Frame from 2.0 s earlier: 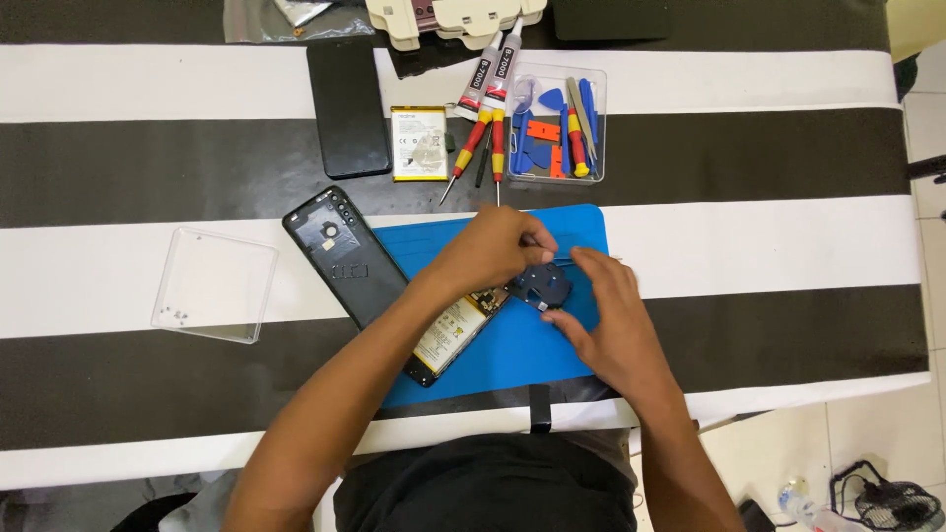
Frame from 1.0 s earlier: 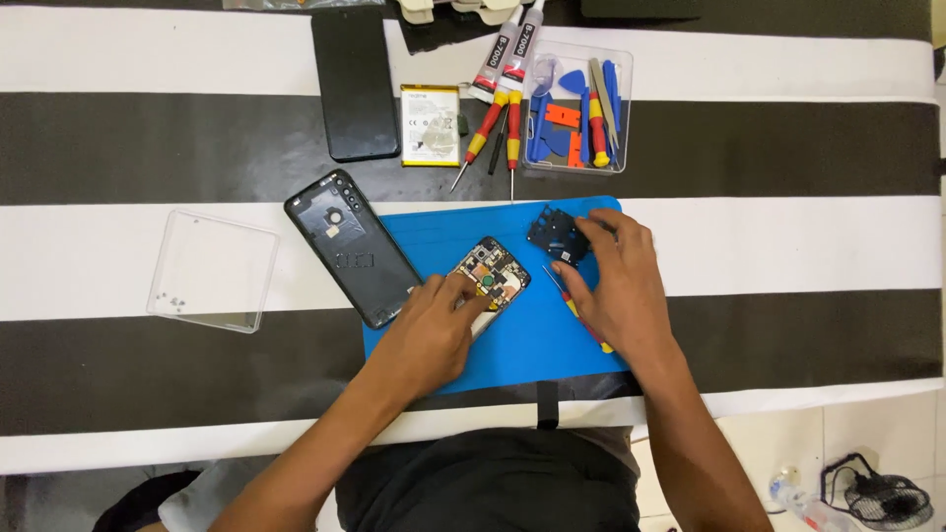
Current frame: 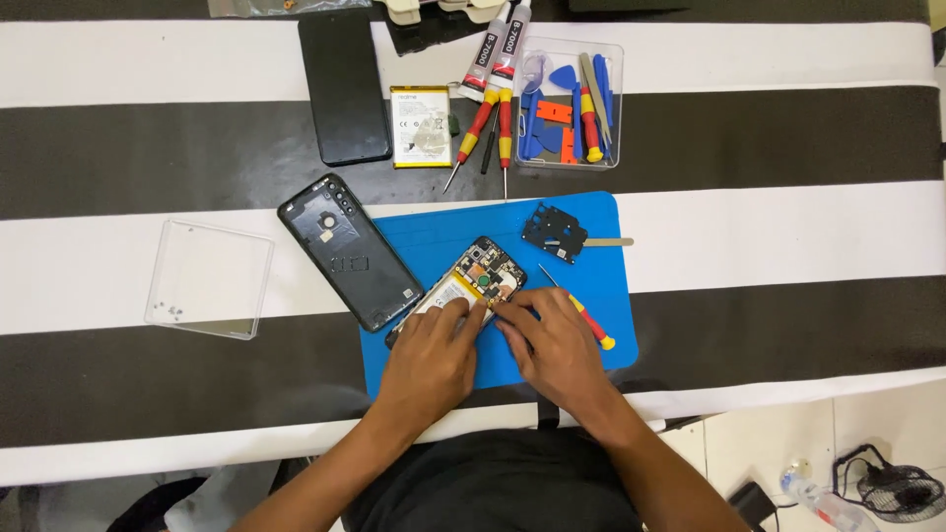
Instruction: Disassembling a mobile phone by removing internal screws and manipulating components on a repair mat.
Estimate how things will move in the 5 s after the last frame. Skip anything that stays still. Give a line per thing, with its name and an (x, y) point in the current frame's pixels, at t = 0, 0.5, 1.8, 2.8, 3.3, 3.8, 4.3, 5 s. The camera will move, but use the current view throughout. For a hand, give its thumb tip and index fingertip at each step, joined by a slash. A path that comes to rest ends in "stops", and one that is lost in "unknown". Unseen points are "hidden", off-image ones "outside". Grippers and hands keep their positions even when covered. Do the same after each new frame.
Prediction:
red and yellow screwdriver: (582, 313) (582, 313) (515, 288) (543, 249) (523, 262) (520, 274) (523, 286) (554, 272)
right hand: (502, 323)/(497, 312) (500, 324)/(494, 307) (523, 287)/(524, 278) (540, 259)/(585, 201) (519, 271)/(547, 230) (510, 281)/(537, 243) (518, 291)/(544, 256) (547, 280)/(595, 248)

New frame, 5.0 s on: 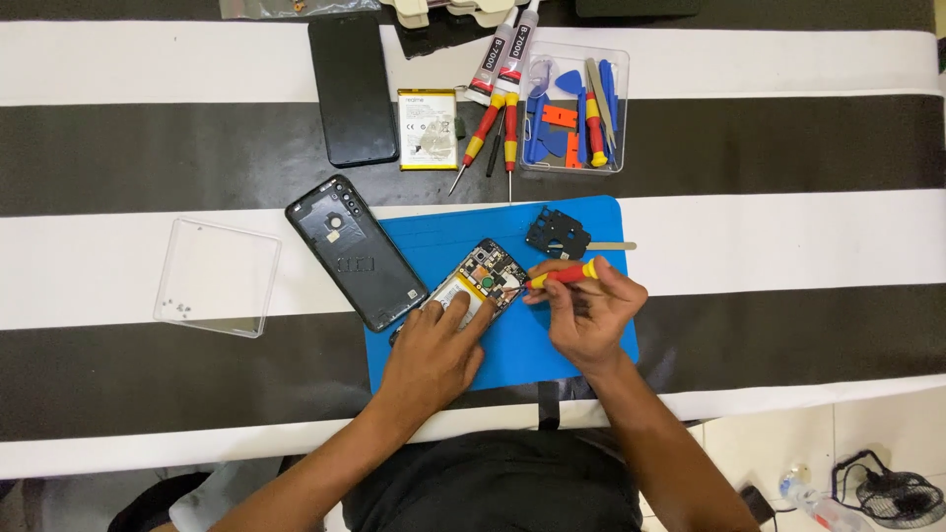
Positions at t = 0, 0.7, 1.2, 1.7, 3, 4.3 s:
red and yellow screwdriver: (559, 276) (540, 284) (534, 286) (533, 283) (538, 293) (624, 315)
left hand: (476, 340)/(496, 300) (476, 339)/(495, 302) (477, 336)/(495, 300) (475, 335)/(493, 301) (476, 335)/(491, 305) (475, 345)/(462, 290)
right hand: (552, 284)/(600, 253) (536, 290)/(578, 261) (526, 292)/(554, 259) (520, 288)/(551, 255) (529, 297)/(557, 265) (616, 309)/(641, 267)

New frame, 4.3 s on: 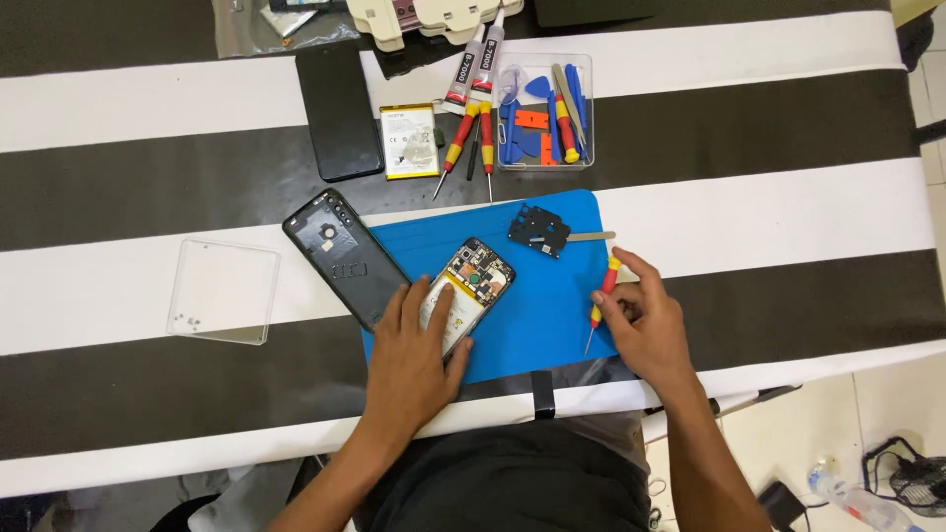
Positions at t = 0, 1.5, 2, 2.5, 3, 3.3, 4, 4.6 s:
opened phone with exposed battery: (460, 300) (489, 332) stops
red and yellow screwdriver: (603, 297) (579, 287) (581, 289) (551, 285) (554, 290) (559, 289) (570, 286) (567, 285)
left hand: (465, 338)/(449, 285) (467, 331)/(464, 290) (479, 340)/(492, 314) (487, 339)/(486, 307) (483, 327)/(476, 303) (481, 329)/(474, 304) (480, 337)/(504, 312) (480, 339)/(501, 313)
right hand: (597, 293)/(618, 251) (520, 325)/(515, 306) (573, 293)/(591, 281) (563, 285)/(579, 269) (568, 288)/(583, 273) (572, 286)/(585, 274) (594, 274)/(605, 269) (588, 274)/(598, 269)

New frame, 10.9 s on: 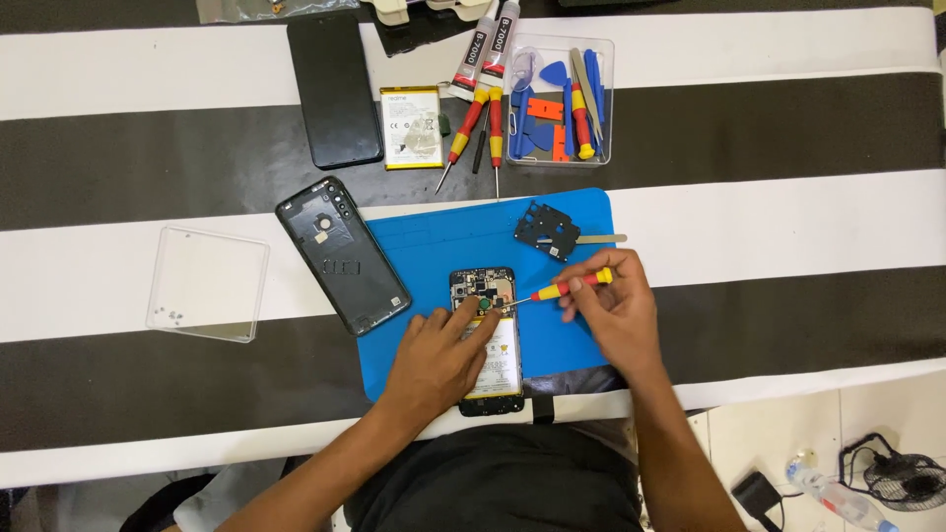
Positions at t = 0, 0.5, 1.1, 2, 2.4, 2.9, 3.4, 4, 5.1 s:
black motherboard cover plate: (547, 231) (547, 231) (547, 231) (547, 231) (547, 231) (547, 231) (549, 232) (553, 255) (550, 305)
red and yellow screwdriver: (563, 288) (560, 301) (556, 301) (559, 306) (560, 308) (585, 309) (591, 314) stops
left hand: (482, 336)/(501, 311) (479, 335)/(500, 311) (481, 336)/(506, 309) (480, 335)/(507, 308) (480, 334)/(507, 308) (477, 348)/(500, 318) (432, 346)/(451, 318) (445, 345)/(463, 327) (445, 336)/(451, 309)
right hand: (576, 280)/(590, 267) (570, 297)/(548, 296) (562, 298)/(548, 300) (571, 299)/(552, 305) (567, 297)/(550, 306) (582, 298)/(571, 288) (560, 271)/(572, 221) (568, 289)/(571, 230) (559, 336)/(576, 293)

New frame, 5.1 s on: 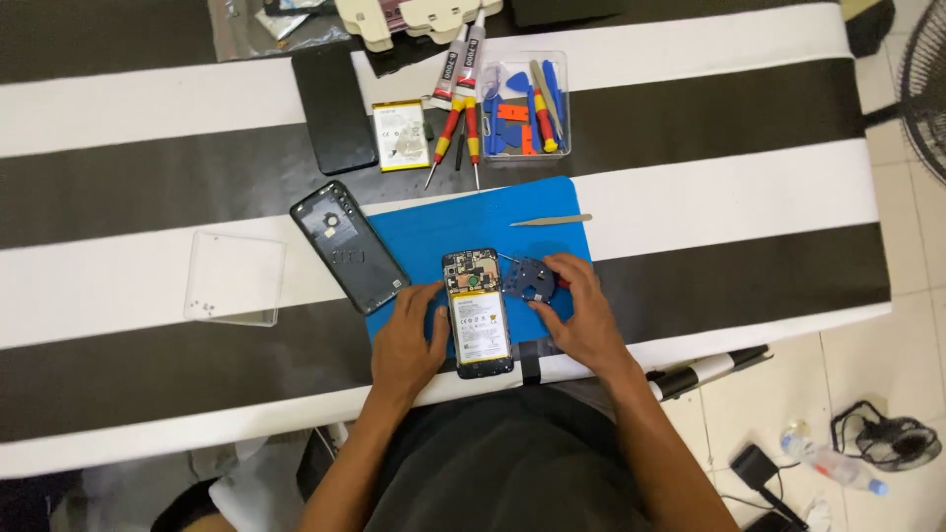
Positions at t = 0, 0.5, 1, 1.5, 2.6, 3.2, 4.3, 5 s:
black motherboard cover plate: (529, 279) (481, 271) (472, 270) stops
left hand: (439, 308)/(443, 286) (433, 303)/(440, 282) (435, 307)/(443, 284) (435, 304)/(442, 283) (436, 302)/(442, 274) (439, 302)/(448, 275) (421, 294)/(427, 274) (426, 285)/(433, 264)
right hand: (537, 303)/(546, 263) (498, 294)/(491, 254) (491, 288)/(477, 246) (486, 287)/(473, 246) (483, 285)/(467, 245) (482, 284)/(466, 250) (529, 366)/(519, 370) (561, 268)/(561, 262)

